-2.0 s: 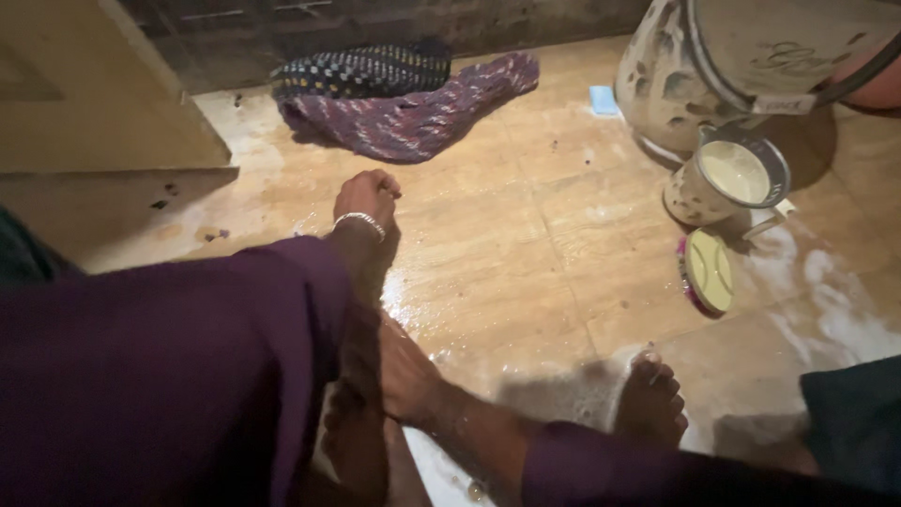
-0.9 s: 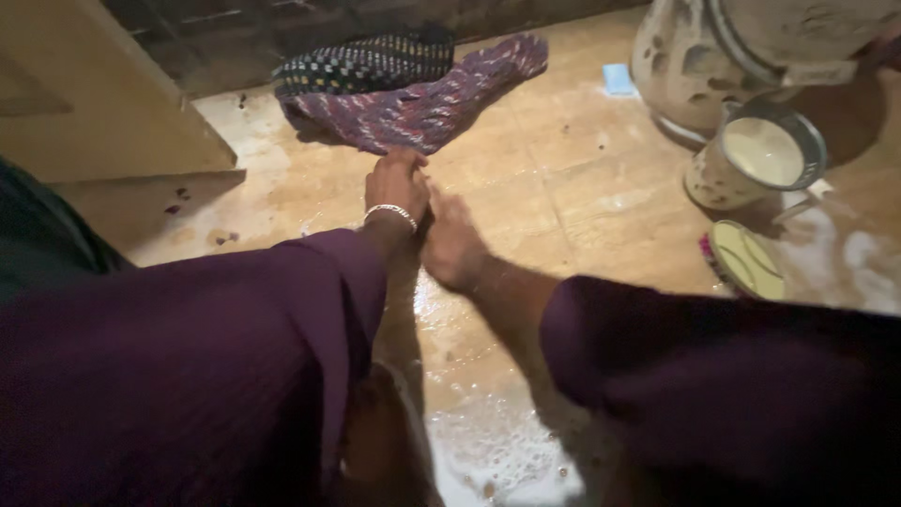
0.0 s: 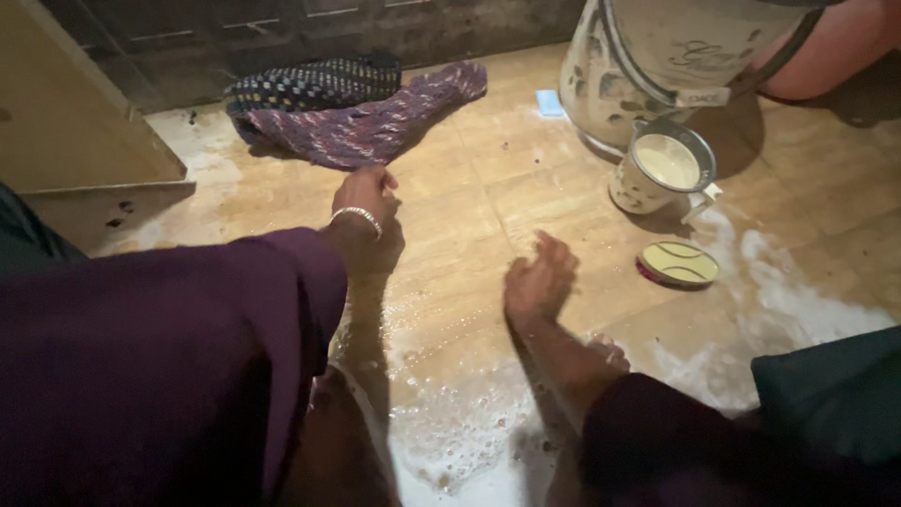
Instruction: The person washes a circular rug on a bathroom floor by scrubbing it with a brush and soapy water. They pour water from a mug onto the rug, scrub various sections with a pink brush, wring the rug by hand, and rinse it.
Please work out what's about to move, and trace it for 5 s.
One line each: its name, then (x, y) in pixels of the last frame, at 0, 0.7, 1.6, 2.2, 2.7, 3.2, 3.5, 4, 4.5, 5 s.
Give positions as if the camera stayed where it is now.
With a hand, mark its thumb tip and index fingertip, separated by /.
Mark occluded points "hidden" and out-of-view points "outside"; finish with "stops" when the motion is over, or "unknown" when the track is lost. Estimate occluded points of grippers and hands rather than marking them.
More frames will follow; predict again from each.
purple oval braided rug: (363, 127) (436, 111) (469, 252) (477, 223) (451, 178) (447, 180) (445, 218) (439, 233) (441, 219) (436, 226)
left hand: (392, 198)/(389, 188) (400, 179)/(399, 131) (407, 233)/(394, 210) (388, 175)/(397, 158) (377, 191)/(374, 147) (340, 168)/(341, 157) (306, 239)/(321, 232) (396, 234)/(374, 205) (416, 236)/(374, 193) (409, 224)/(373, 184)
right hand: (523, 260)/(541, 235) (502, 200)/(513, 187) (538, 223)/(545, 232) (572, 176)/(589, 180) (516, 187)/(530, 146) (548, 169)/(542, 178) (545, 269)/(528, 271) (531, 227)/(541, 207) (504, 234)/(537, 194) (439, 265)/(453, 222)

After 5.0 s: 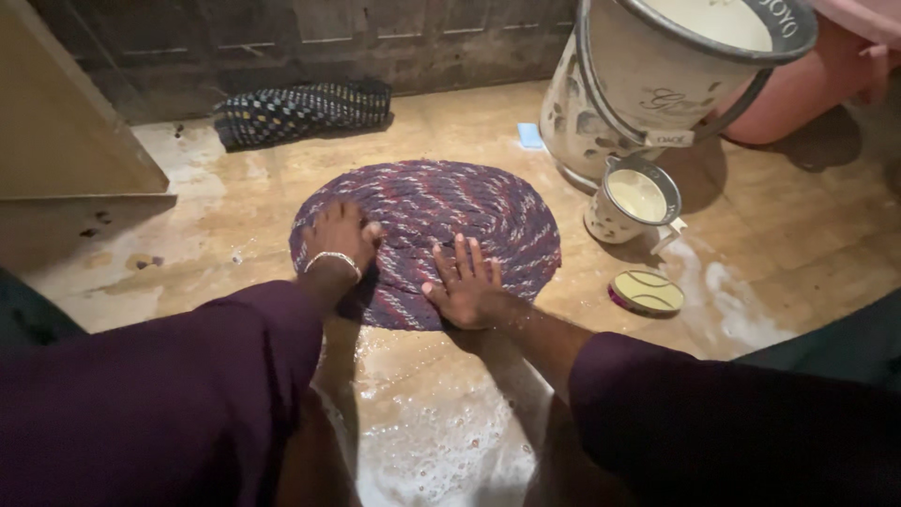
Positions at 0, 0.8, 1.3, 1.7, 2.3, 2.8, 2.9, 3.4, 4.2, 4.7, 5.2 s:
white mug with grey rim: (632, 203) (631, 195) (497, 175) (314, 225) (276, 123) (196, 118) (189, 113) (282, 116) (405, 75) (408, 78) (425, 85)
left hand: (394, 246)/(360, 205) (438, 257)/(432, 216) (470, 148)/(467, 186) (315, 193)/(305, 205) (283, 61)/(298, 43) (228, 42)/(248, 27) (234, 43)/(231, 27) (272, 65)/(302, 31) (407, 18)/outside (396, 20)/outside (446, 31)/(461, 17)
right hand: (423, 287)/(437, 244) (605, 224)/(616, 212) (463, 197)/(473, 183) (317, 225)/(325, 211) (388, 158)/(390, 162) (305, 163)/(306, 169) (315, 157)/(302, 160) (387, 140)/(379, 159) (455, 139)/(435, 142) (464, 133)/(473, 133) (481, 133)/(467, 144)

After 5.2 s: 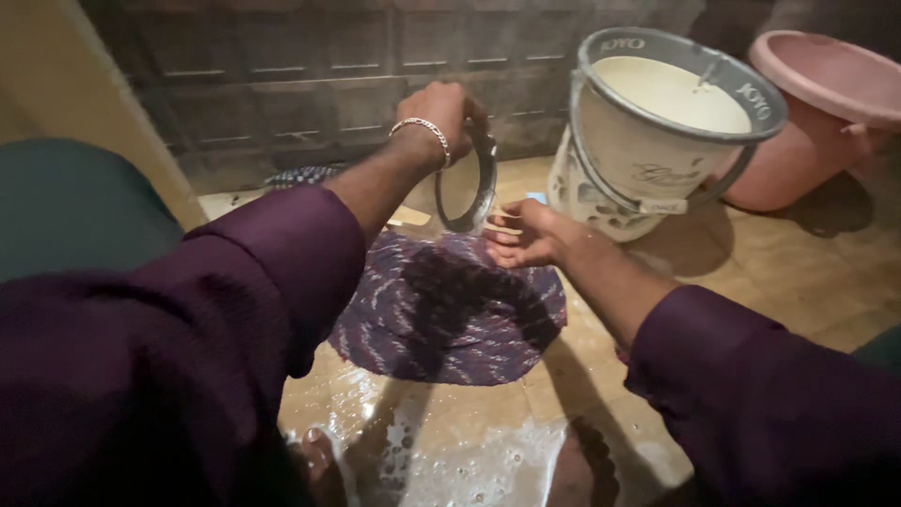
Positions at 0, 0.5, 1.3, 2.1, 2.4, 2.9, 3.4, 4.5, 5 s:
white mug with grey rim: (453, 180) (477, 177) (318, 225) (479, 240) (570, 239) (657, 278) (648, 261) stops
yellow scrub brush with pink bristles: (657, 353) (657, 353) (657, 353) (657, 353) (657, 353) (657, 353) (628, 328) (373, 257) (442, 231)
left hand: (472, 137)/(484, 127) (464, 135)/(488, 108) (347, 184)/(351, 168) (455, 205)/(464, 183) (509, 232)/(497, 213) (469, 379)/(463, 304) (481, 394)/(460, 316) (415, 344)/(386, 283) (414, 338)/(381, 268)
right hand: (502, 211)/(490, 220) (536, 210)/(546, 216) (366, 260)/(369, 267) (516, 245)/(493, 272) (599, 248)/(586, 256) (675, 275)/(663, 280) (616, 349)/(637, 335) (376, 277)/(387, 265) (465, 258)/(472, 251)

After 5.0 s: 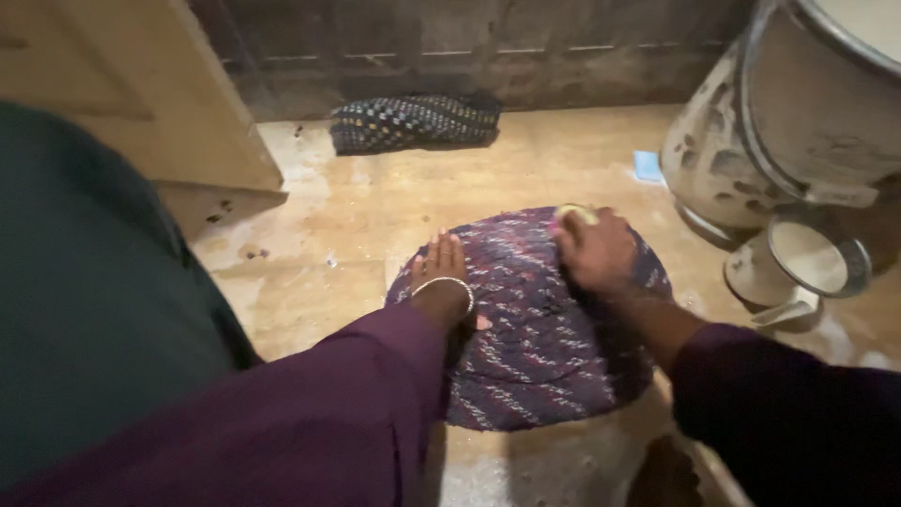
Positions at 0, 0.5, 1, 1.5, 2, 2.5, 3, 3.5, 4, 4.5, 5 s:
yellow scrub brush with pink bristles: (576, 220) (548, 217) (562, 233) (613, 226) (491, 233) (665, 227) (519, 242) (657, 249) (624, 228) (517, 228) (649, 254)
left hand: (485, 319)/(453, 232) (483, 327)/(449, 240) (492, 328)/(446, 233) (484, 323)/(439, 232) (485, 331)/(436, 237) (469, 312)/(429, 226) (479, 319)/(438, 231) stops
right hand: (557, 232)/(566, 223) (524, 230)/(542, 209) (543, 251)/(550, 228) (589, 223)/(618, 209) (479, 257)/(479, 223) (620, 228)/(634, 221) (504, 262)/(510, 230) (635, 265)/(652, 239) (595, 234)/(624, 213) (510, 248)/(511, 221) (635, 263)/(654, 235)

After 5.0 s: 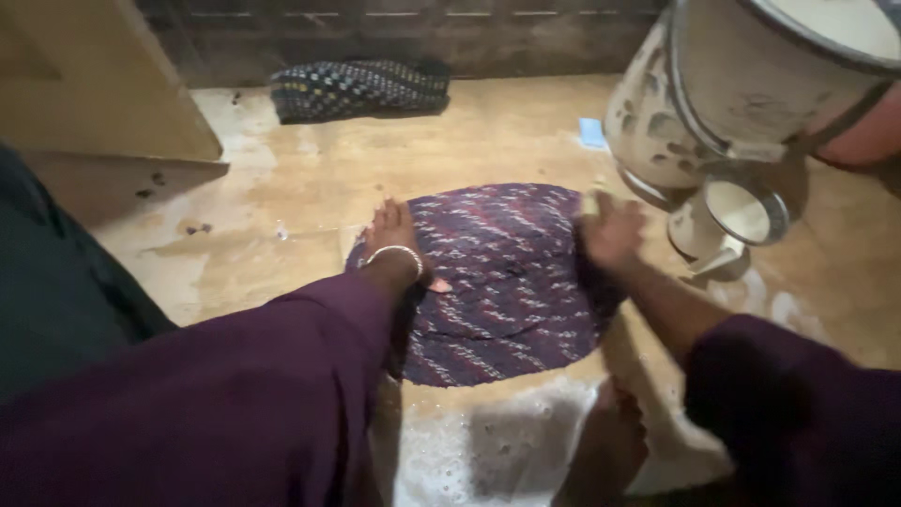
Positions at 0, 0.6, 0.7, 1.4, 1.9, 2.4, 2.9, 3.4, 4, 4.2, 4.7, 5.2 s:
yellow scrub brush with pink bristles: (597, 206) (519, 230) (557, 226) (555, 233) (575, 243) (657, 266) (511, 265) (645, 278) (503, 272) (507, 287) (650, 291) (540, 274)
left hand: (443, 287)/(395, 197) (452, 283)/(432, 208) (454, 281)/(433, 207) (448, 284)/(435, 216) (454, 287)/(435, 217) (455, 281)/(442, 214) (468, 311)/(458, 231) (454, 317)/(434, 231) (460, 309)/(434, 230) (455, 303)/(436, 227) (459, 298)/(439, 225) (493, 320)/(489, 255)
right hand: (586, 217)/(603, 191) (510, 256)/(511, 228) (543, 251)/(547, 224) (533, 256)/(551, 227) (558, 264)/(567, 238) (633, 272)/(649, 264) (495, 296)/(502, 258) (621, 295)/(631, 267) (488, 287)/(504, 256) (494, 315)/(498, 284) (633, 306)/(666, 291) (526, 294)/(549, 261)

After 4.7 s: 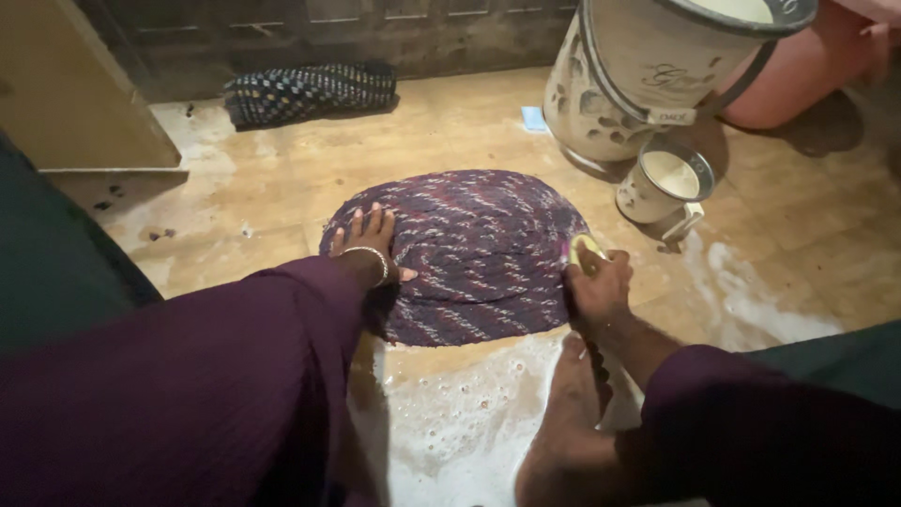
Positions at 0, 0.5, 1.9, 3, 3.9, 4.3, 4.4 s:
yellow scrub brush with pink bristles: (584, 252) (484, 245) (471, 264) (502, 221) (357, 189) (437, 125) (454, 127)
left hand: (414, 278)/(389, 213) (447, 293)/(438, 235) (451, 291)/(431, 208) (353, 226)/(357, 211) (385, 269)/(379, 250) stops
right hand: (571, 266)/(598, 251) (473, 264)/(491, 232) (450, 289)/(460, 252) (487, 235)/(519, 199) (362, 217)/(344, 199) (414, 147)/(418, 136) (432, 140)/(437, 129)

